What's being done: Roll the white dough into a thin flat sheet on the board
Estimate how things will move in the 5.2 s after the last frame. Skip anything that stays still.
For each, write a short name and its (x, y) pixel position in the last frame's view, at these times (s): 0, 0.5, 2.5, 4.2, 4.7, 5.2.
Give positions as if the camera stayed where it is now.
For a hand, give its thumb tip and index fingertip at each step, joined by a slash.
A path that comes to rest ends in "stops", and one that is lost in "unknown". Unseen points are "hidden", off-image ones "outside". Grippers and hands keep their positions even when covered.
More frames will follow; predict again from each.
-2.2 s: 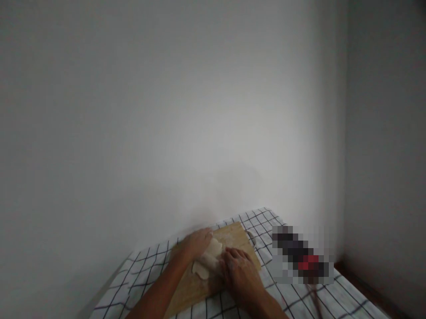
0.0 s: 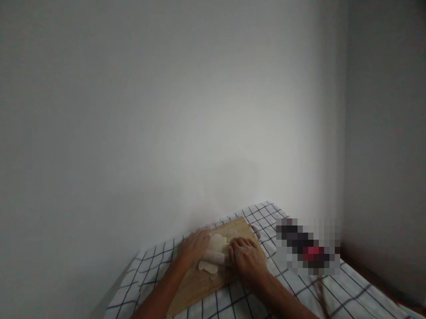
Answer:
wooden rolling pin: (214, 257) (216, 250) (229, 221) (230, 226) (224, 246) (224, 245)
white dough sheet: (214, 253) (214, 253) (216, 256) (222, 245) stops
right hand: (231, 247)/(230, 250) (226, 237)/(227, 236) (240, 234)/(241, 230) (239, 234)/(243, 234) (231, 248)/(237, 246) (236, 231)/(237, 231)

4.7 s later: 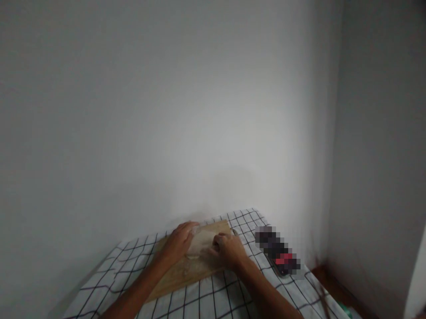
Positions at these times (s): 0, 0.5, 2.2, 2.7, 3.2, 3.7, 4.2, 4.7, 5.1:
wooden rolling pin: (202, 245) (204, 246) (203, 237) (205, 239) (205, 242) (203, 249) (202, 253) (200, 256) (198, 256)
left hand: (192, 233)/(198, 227) (199, 229)/(203, 226) (196, 221)/(195, 228) (197, 224)/(196, 231) (194, 232)/(194, 231) (191, 245)/(194, 241) unknown
right hand: (208, 248)/(215, 247) (216, 233)/(218, 233) (213, 217)/(216, 221) (213, 221)/(215, 222) (215, 228)/(215, 229) (215, 237)/(215, 239) (213, 241)/(215, 243) (212, 245)/(213, 243) (209, 257)/(212, 246)

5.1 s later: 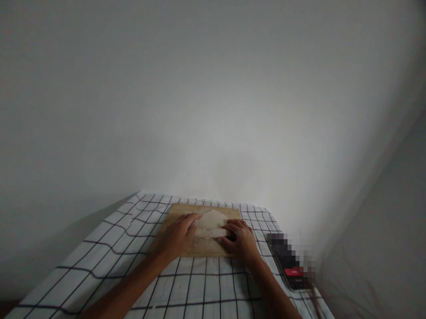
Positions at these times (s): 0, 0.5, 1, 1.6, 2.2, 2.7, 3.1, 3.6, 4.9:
left hand: (196, 222)/(202, 219) (196, 222)/(197, 224) (196, 221)/(198, 221) (194, 221)/(196, 221) (194, 221)/(195, 226) (195, 219)/(196, 222) (194, 219)/(195, 223) (192, 222)/(194, 226) (200, 225)/(201, 227)
right hand: (219, 239)/(223, 229) (226, 229)/(226, 227) (220, 239)/(226, 239) (217, 240)/(221, 239) (218, 240)/(223, 239) (220, 233)/(224, 237) (220, 235)/(223, 237) (219, 240)/(224, 238) (228, 233)/(234, 235)

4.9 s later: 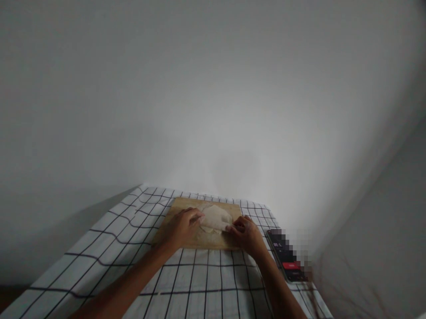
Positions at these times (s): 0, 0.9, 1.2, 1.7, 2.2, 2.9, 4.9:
wooden rolling pin: (212, 224) (215, 225) (216, 221) (217, 225) (218, 218) (216, 218) (215, 206)
white dough sheet: (215, 219) (215, 219) (215, 219) (215, 219) (215, 219) (215, 219) (210, 233)
left hand: (202, 219)/(203, 220) (204, 221)/(204, 223) (204, 221)/(210, 217) (205, 228)/(212, 220) (205, 221)/(210, 215) (204, 218)/(209, 217) (207, 228)/(205, 218)
right hand: (229, 227)/(234, 229) (232, 225)/(232, 220) (238, 218)/(234, 216) (242, 218)/(239, 222) (236, 213)/(234, 213) (230, 206)/(226, 204) (219, 220)/(218, 219)

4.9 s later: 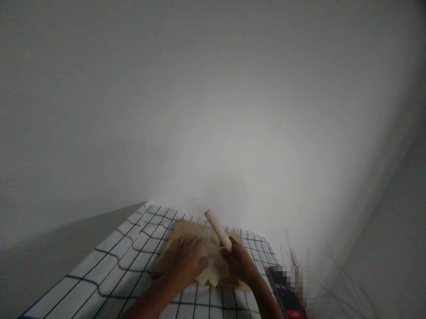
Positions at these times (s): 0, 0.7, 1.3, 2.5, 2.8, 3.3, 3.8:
wooden rolling pin: (220, 233) (237, 237) (235, 237) (216, 254) (213, 256) stops
white dough sheet: (212, 264) (215, 257) (212, 242) (214, 250) stops
left hand: (209, 258)/(208, 246) (209, 263)/(213, 257) (204, 240)/(201, 221) (203, 243)/(198, 252) (196, 238)/(199, 233) (195, 239)/(199, 226) (197, 239)/(202, 232)
right hand: (224, 250)/(222, 248) (240, 254)/(239, 253) (238, 254)/(239, 253) (241, 250)/(238, 256) (239, 247)/(235, 246) (237, 254)/(233, 255) (230, 257)/(232, 245)

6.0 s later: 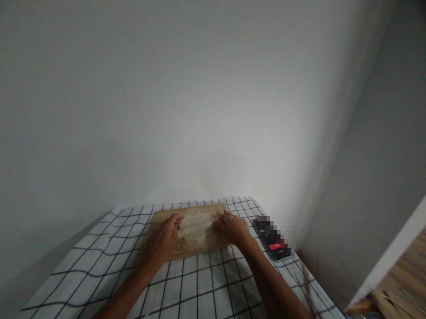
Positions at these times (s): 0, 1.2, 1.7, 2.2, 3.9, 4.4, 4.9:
wooden rolling pin: (196, 229) (193, 225) (196, 230) (196, 230) (197, 234) (198, 223) (192, 221)
right hand: (218, 221)/(217, 217) (209, 207)/(208, 207) (215, 219)/(212, 218) (215, 216)/(212, 213) (218, 232)/(212, 222) (214, 213)/(212, 210) unknown

